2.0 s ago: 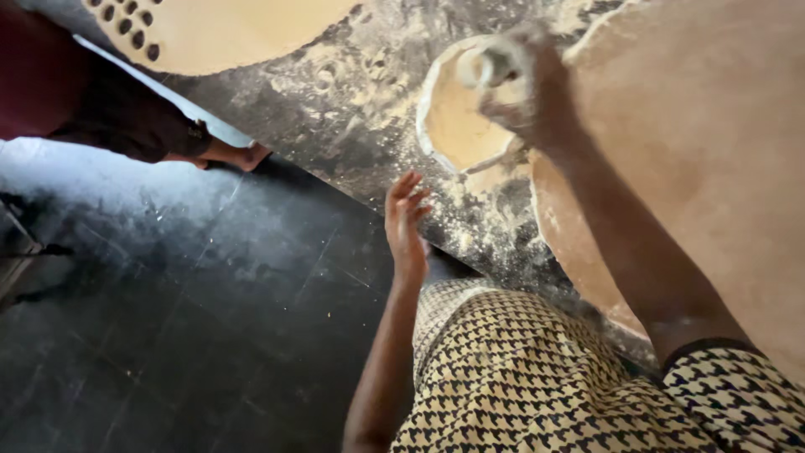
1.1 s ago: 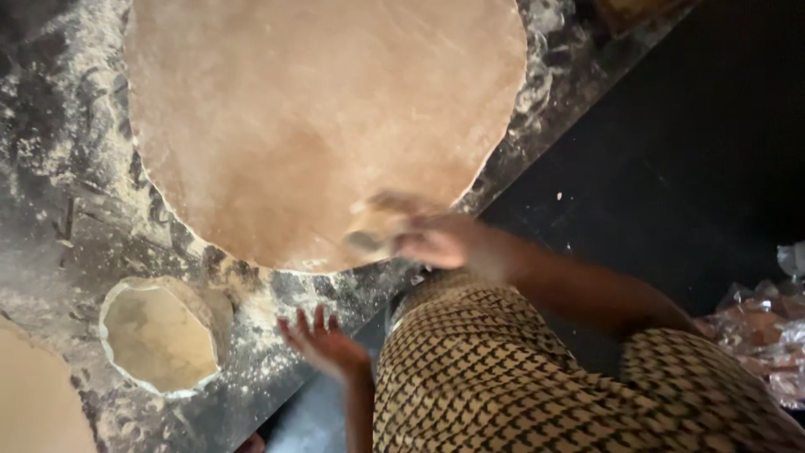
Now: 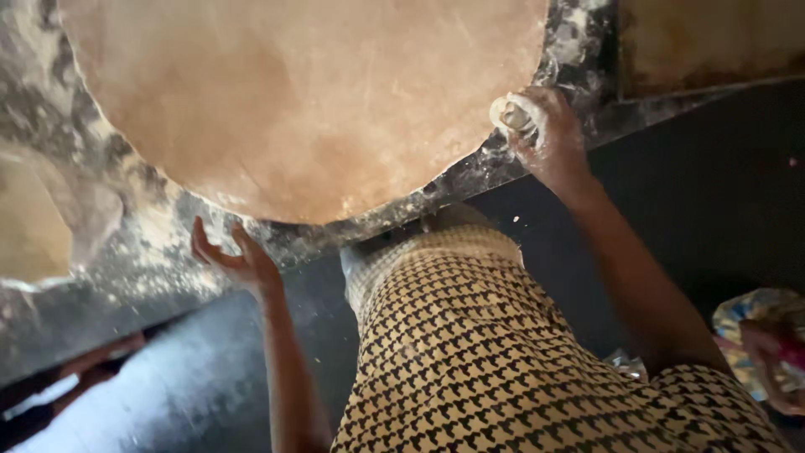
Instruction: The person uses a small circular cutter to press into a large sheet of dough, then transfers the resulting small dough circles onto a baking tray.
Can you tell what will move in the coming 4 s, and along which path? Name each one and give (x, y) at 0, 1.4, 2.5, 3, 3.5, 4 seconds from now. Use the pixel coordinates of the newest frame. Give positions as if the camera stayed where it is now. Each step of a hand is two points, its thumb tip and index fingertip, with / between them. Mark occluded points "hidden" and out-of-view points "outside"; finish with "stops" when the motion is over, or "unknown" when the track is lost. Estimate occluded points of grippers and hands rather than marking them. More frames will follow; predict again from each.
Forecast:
small round dough cutter: (512, 116) (506, 116) (494, 118) (500, 124) (676, 92) hidden
small dough circle: hidden hidden hidden hidden (675, 75) (655, 89)
left hand: (236, 225)/(201, 222) (191, 251)/(164, 284) (192, 252)/(167, 283) (189, 254)/(164, 287) (188, 250)/(162, 286) (186, 248)/(161, 285)
right hand: (511, 130)/(515, 95) (505, 124)/(509, 97) (508, 135)/(496, 100) (504, 130)/(501, 101) (673, 91)/(686, 79) (633, 109)/(670, 76)

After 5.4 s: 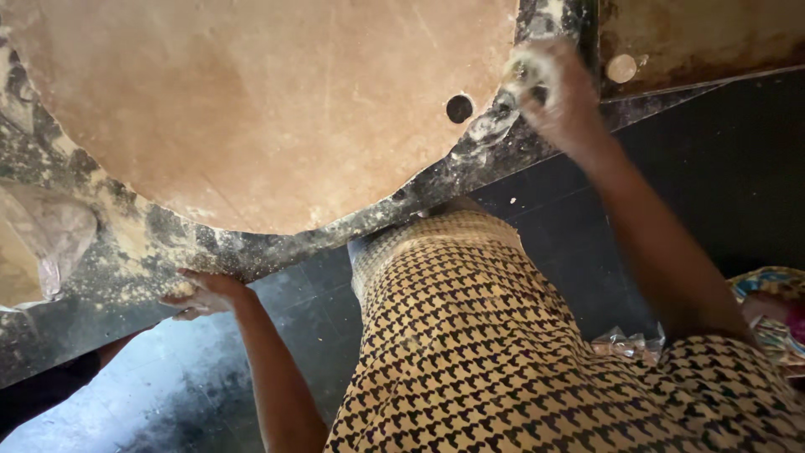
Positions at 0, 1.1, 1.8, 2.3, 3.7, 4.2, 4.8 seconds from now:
small round dough cutter: (528, 76) (532, 86) (678, 75) (605, 63) (553, 64) (630, 74) (714, 85)
small dough circle: hidden (518, 86) (659, 69) (665, 64) stops
small dough circle: hidden hidden hidden hidden (484, 48) (500, 60) (698, 55)
left hand: (174, 270)/(156, 301) (179, 267)/(159, 298) (165, 266)/(147, 301) (172, 264)/(153, 297) (171, 270)/(152, 300) (172, 267)/(153, 300) (156, 274)/(137, 316)
right hand: (515, 83)/(532, 51) (557, 78)/(544, 73) (670, 89)/(701, 69) (608, 78)/(631, 45) (542, 44)/(543, 26) (517, 68)/(501, 47) (712, 79)/(715, 56)

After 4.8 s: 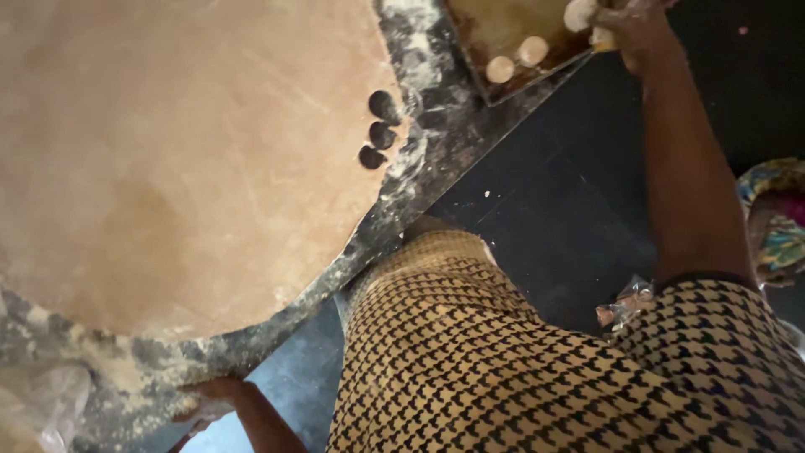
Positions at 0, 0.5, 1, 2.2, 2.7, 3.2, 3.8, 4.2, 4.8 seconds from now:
small round dough cutter: (604, 37) (592, 52) (562, 1) (385, 68) (459, 43) (505, 41) (555, 40) (622, 45) (631, 5)
small dough circle: (579, 15) (558, 50) hidden (564, 30) stops
small dough circle: hidden hidden hidden hidden (387, 85) (389, 87) (525, 19) (599, 34) (595, 13)
left hand: (165, 388)/(161, 432) (159, 386)/(151, 434) (173, 376)/(162, 421) (180, 380)/(175, 413) (178, 382)/(174, 417) (178, 376)/(174, 412) (163, 386)/(157, 428) (149, 383)/(144, 425) (162, 385)/(157, 429)
right hand: (600, 32)/(592, 12) (566, 49)/(566, 30) (541, 10)/outside (392, 92)/(390, 53) (484, 37)/(472, 31) (414, 94)/(397, 64) (539, 28)/(547, 7) (602, 39)/(610, 25) (615, 5)/outside

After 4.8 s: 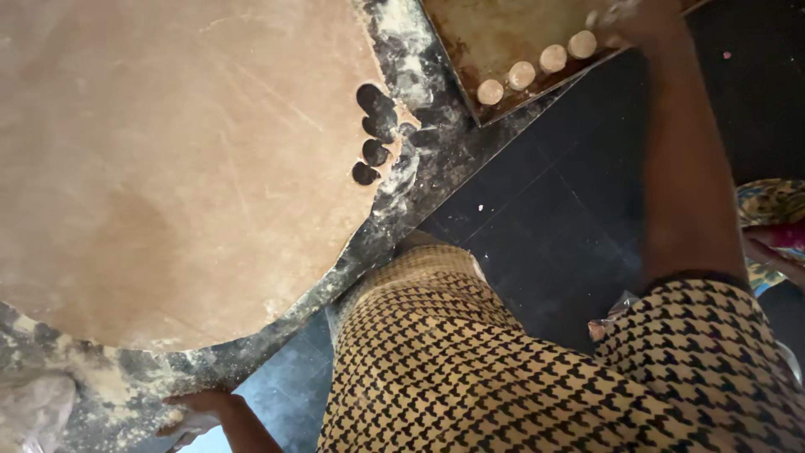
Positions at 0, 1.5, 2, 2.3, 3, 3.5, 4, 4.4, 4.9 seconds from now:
small round dough cutter: (614, 21) (383, 45) (521, 2) (630, 17) outside (360, 11) outside outside outside
small dough circle: hidden hidden (484, 6) (612, 11) (593, 15) stops
left hand: (152, 399)/(147, 444) (172, 386)/(169, 422) (164, 388)/(155, 429) (150, 393)/(145, 436) (155, 392)/(147, 437) (165, 385)/(162, 423) (167, 384)/(163, 420) (169, 383)/(166, 420) (141, 402)/(147, 435)
right hand: (598, 22)/(607, 8) (385, 54)/(390, 31) (550, 2)/outside (617, 21)/(644, 1) outside (372, 25)/outside (360, 24)/outside outside outside

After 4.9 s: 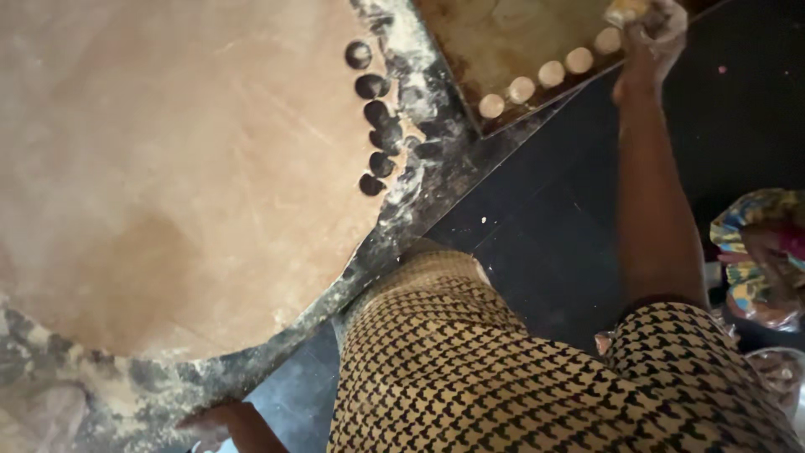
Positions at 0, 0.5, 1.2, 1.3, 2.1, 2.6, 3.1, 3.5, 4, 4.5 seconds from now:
small round dough cutter: (633, 13) (646, 50) (648, 44) (642, 44) (634, 63) hidden hidden hidden (631, 11) (339, 140)
small dough circle: (618, 13) (636, 45) (637, 38) (631, 37) (633, 41) (633, 41) (631, 39) (623, 54) (623, 44) (625, 27)
left hand: (161, 413)/(164, 447) (152, 411)/(166, 428) (151, 417)/(170, 422) (151, 417)/(170, 421) (146, 416)/(166, 411) (154, 416)/(174, 408) (157, 415)/(178, 402) (155, 419)/(175, 403) (173, 421)/(189, 410) (180, 417)/(202, 420)
right hand: (632, 21)/(677, 1) (640, 61)/(663, 37) (642, 59)/(664, 31) (637, 58)/(659, 32) (629, 66)/(635, 50) (595, 80)/(605, 47) (625, 59)/(649, 27) (615, 68)/(634, 38) outside (338, 139)/(333, 114)

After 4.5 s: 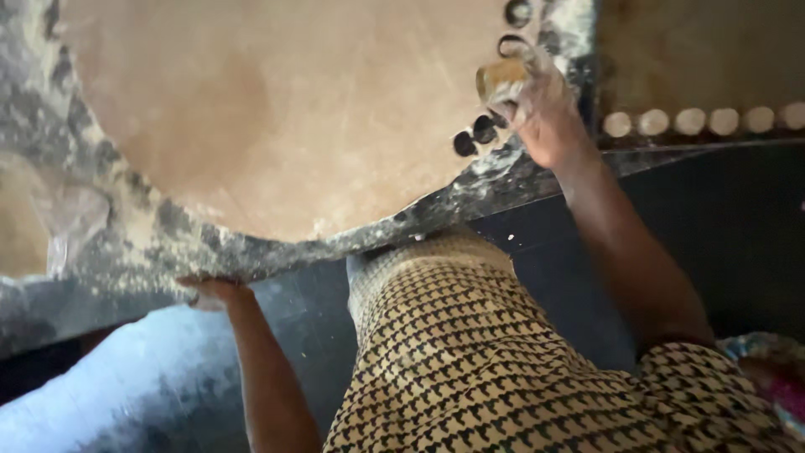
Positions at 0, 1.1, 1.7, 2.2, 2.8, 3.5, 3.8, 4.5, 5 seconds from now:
small round dough cutter: (503, 81) (449, 163) (539, 124) (658, 88) (666, 79) (420, 176) (422, 178) (488, 173) (443, 191)
small dough circle: hidden hidden (532, 122) (641, 81) (617, 74) stops
left hand: (171, 275)/(183, 289) (176, 272)/(184, 294) (177, 289)/(184, 277) (168, 265)/(182, 263) (182, 271)/(192, 285) (179, 274)/(193, 296) stops
right hand: (510, 78)/(508, 53) (452, 182)/(447, 149) (568, 124)/(547, 115) (644, 103)/(687, 80) (606, 108)/(634, 78) (433, 194)/(413, 163) (428, 193)/(418, 161) (478, 155)/(478, 147) (438, 197)/(443, 172)

